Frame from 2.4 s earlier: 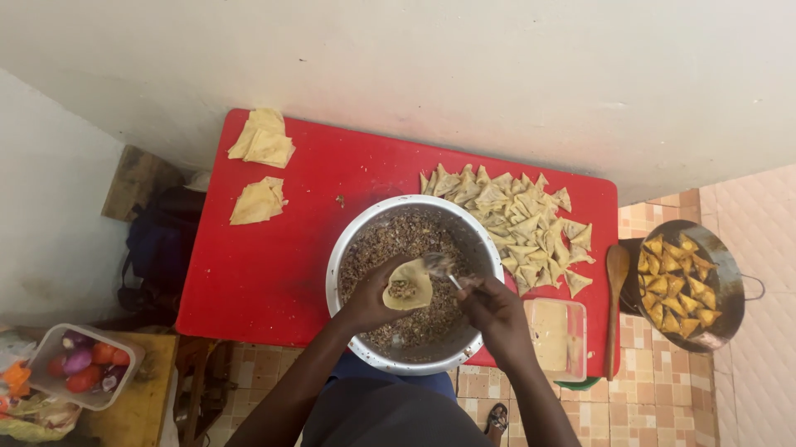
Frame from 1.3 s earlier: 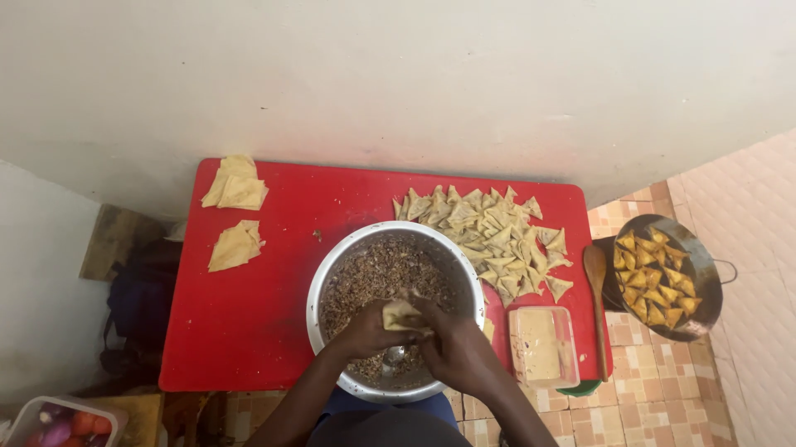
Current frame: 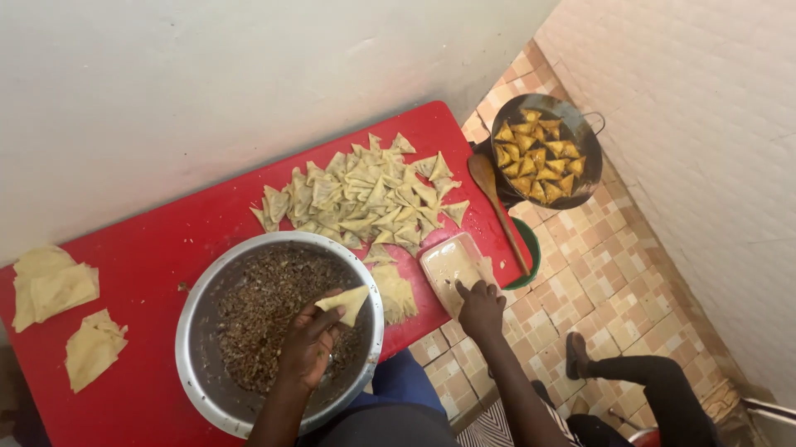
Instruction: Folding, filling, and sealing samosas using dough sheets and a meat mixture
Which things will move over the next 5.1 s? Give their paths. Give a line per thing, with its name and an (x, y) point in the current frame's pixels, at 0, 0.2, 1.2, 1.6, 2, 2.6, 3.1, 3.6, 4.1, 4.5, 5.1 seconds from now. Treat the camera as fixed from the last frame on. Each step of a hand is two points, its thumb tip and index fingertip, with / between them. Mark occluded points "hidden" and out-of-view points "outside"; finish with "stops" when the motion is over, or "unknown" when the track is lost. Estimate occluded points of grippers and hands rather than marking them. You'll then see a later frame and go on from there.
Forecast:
samosa dough wrapper: (346, 303) (357, 291) (317, 348) (287, 314) (373, 289) (415, 181) hidden hidden hidden hidden hidden
samosa dough wrapper: hidden hidden hidden hidden hidden hidden (392, 287) (347, 312) (333, 327) (299, 346) (254, 365)
left hand: (342, 311)/(339, 291) (354, 302)/(352, 278) (330, 346)/(325, 320) (288, 305)/(293, 294) (393, 298)/(352, 299) (423, 186)/(411, 173) (335, 259)/(331, 248) (345, 326)/(344, 275) (312, 323)/(318, 303) (302, 340)/(273, 322) (278, 347)/(244, 313)
right hand: (473, 305)/(457, 280) (465, 304)/(455, 292) (320, 387)/(319, 351) (298, 352)/(297, 330) (386, 303)/(395, 285) (415, 297)/(413, 286) (398, 285)/(396, 273) (367, 291)/(371, 287) (336, 321)/(336, 300) (293, 349)/(297, 345) (257, 360)/(265, 357)

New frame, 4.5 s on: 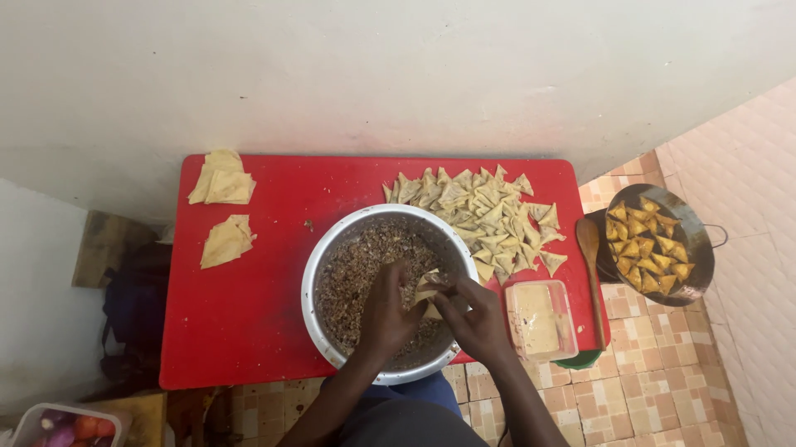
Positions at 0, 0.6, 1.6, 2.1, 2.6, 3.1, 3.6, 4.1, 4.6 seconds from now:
metal spoon: (411, 322) (411, 322) (411, 322) (411, 322) (397, 327) (404, 318) (405, 317) (411, 320) (413, 267)
samosa dough wrapper: (428, 296) (410, 286) (422, 294) (420, 281) (382, 278) (343, 275) (330, 285) (339, 294) (375, 301)
left hand: (424, 295)/(410, 269) (421, 285)/(417, 243) (436, 311)/(434, 271) (443, 292)/(446, 270) (390, 298)/(392, 262) (343, 295)/(343, 257) (335, 300)/(336, 266) (348, 314)/(344, 277) (387, 322)/(378, 270)
right hand: (429, 293)/(433, 292) (422, 280)/(428, 281) (423, 262)/(431, 260) (423, 243)/(431, 236) (411, 304)/(418, 309) (420, 316)/(419, 313) (420, 317)/(415, 316) (438, 321)/(430, 321) (433, 287)/(425, 303)

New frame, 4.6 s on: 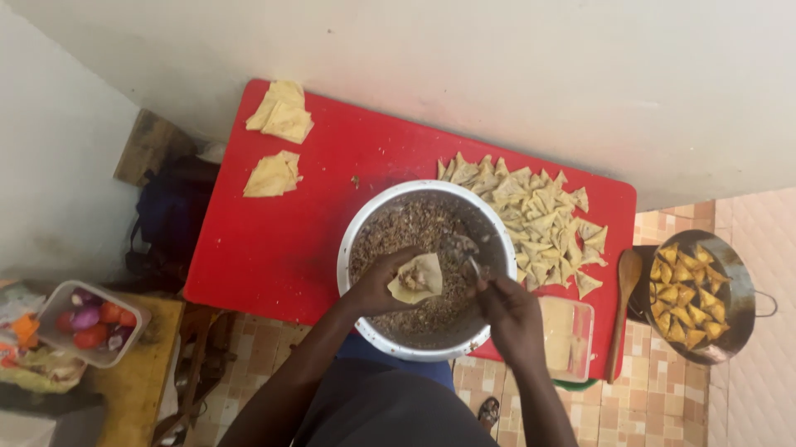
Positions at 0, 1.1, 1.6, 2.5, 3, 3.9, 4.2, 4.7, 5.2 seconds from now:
samosa dough wrapper: (417, 279) (417, 280) (445, 288) (442, 286) (464, 305) (508, 283) (515, 287) (521, 307) (511, 287)
left hand: (424, 304)/(428, 251) (423, 307)/(428, 253) (449, 320)/(456, 300) (456, 303)/(461, 290) (487, 313)/(500, 299) (512, 292)/(512, 274) (519, 293)/(521, 278) (511, 312)/(517, 286) (515, 288)/(510, 263)
right hand: (482, 284)/(469, 296) (484, 281)/(476, 297) (471, 277)/(476, 256) (450, 293)/(471, 270) (479, 313)/(471, 297) (541, 361)/(538, 356) (604, 356)/(601, 345) (528, 339)/(535, 307) (503, 301)/(532, 279)

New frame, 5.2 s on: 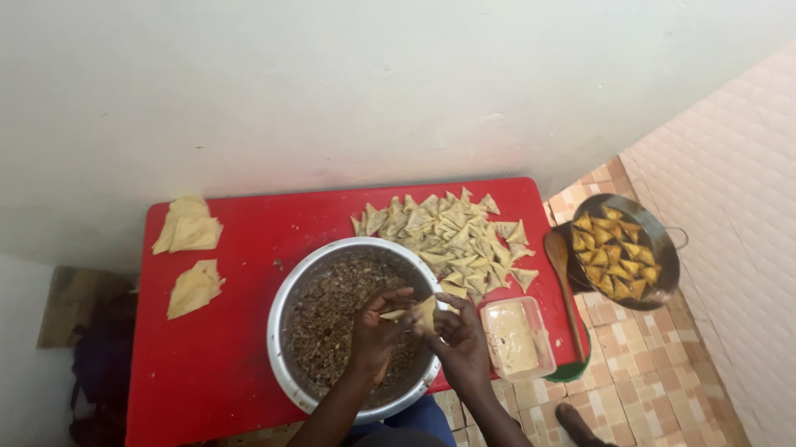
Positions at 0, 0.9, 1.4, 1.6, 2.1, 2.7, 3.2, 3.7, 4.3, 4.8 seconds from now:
metal spoon: hidden hidden (390, 331) (390, 331) (390, 331) (390, 331) (390, 331) (376, 348) (356, 375) (364, 309)
samosa dough wrapper: (419, 314) (506, 249) hidden hidden hidden hidden hidden hidden hidden hidden
samosa dough wrapper: hidden hidden (451, 295) (448, 290) (408, 299) (379, 320) (353, 335) (301, 339) (301, 331) (339, 332)
left hand: (420, 314)/(411, 292) (510, 261)/(514, 247) (406, 263)/(408, 258) (395, 292)/(396, 288) (427, 314)/(428, 291) (378, 325)/(370, 301) (370, 373)/(361, 311) (315, 363)/(302, 313) (308, 354)/(300, 311) (354, 356)/(341, 304)
right hand: (417, 330)/(437, 299) (492, 331)/(485, 317) (460, 304)/(467, 281) (458, 291)/(458, 278) (455, 286)/(458, 275) (388, 310)/(391, 289) (365, 284)/(363, 282) (385, 341)/(384, 340) (380, 373)/(372, 375) (379, 323)/(376, 323)

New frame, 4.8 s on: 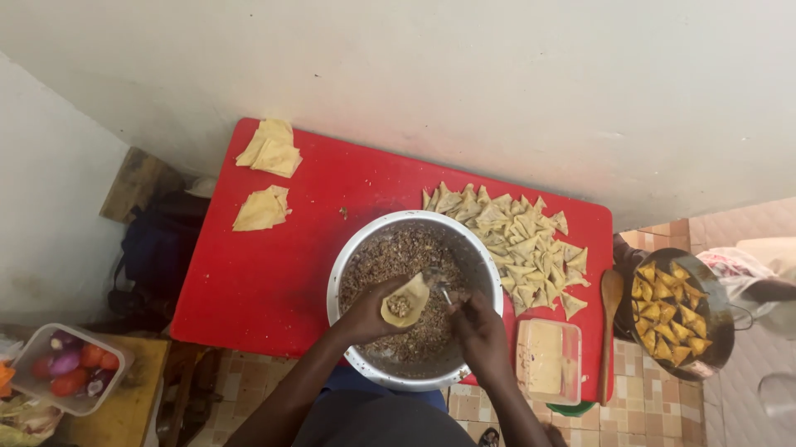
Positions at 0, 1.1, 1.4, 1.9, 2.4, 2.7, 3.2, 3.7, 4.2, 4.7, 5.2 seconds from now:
metal spoon: (443, 289) (445, 322) stops
samosa dough wrapper: (405, 302) (418, 320) (429, 318) (495, 327) (500, 307) (506, 315) (527, 342) (501, 313) (589, 299) hidden hidden
left hand: (413, 329)/(411, 275) (438, 335)/(428, 342) (442, 335)/(446, 334) (487, 324)/(493, 315) (500, 309)/(497, 296) (509, 322)/(511, 310) (505, 344)/(515, 322) (502, 310)/(502, 289) (598, 300)/(575, 307) (553, 283)/(563, 269) (466, 287)/(466, 282)
right hand: (452, 307)/(447, 306) (435, 346)/(421, 307) (448, 325)/(448, 307) (495, 331)/(503, 316) (543, 380)/(547, 353) (563, 393)/(552, 376) (554, 366)/(561, 347) (489, 339)/(523, 321) (578, 376)/(587, 362) (469, 344)/(470, 323) (494, 347)/(504, 321)

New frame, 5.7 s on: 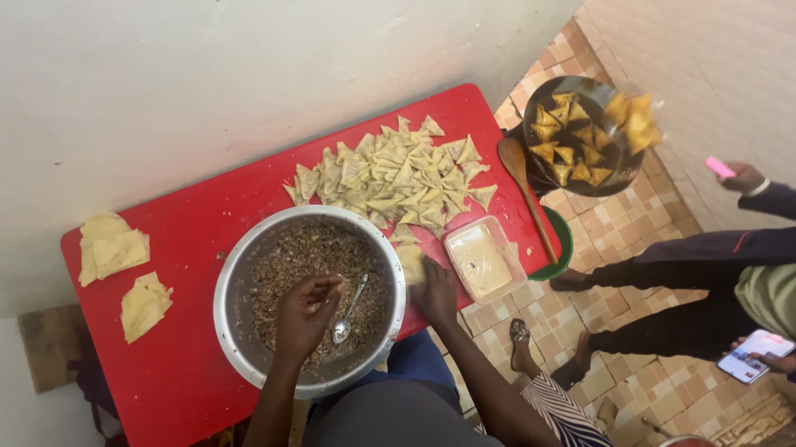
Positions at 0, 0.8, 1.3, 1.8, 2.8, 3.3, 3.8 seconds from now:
samosa dough wrapper: (410, 263) (419, 268) (383, 265) (358, 288) (358, 204) (404, 174) (420, 192)
left hand: (339, 288)/(339, 280) (369, 318)/(373, 302) (377, 287)/(377, 262) (341, 294)/(346, 287) (342, 214)/(338, 185) (396, 162)/(404, 154) (388, 164)/(405, 149)
right hand: (411, 288)/(421, 257) (440, 266)/(452, 252) (403, 289)/(407, 262) (385, 274)/(385, 253) (416, 234)/(413, 227) (422, 255)/(424, 247) (420, 253)/(420, 246)

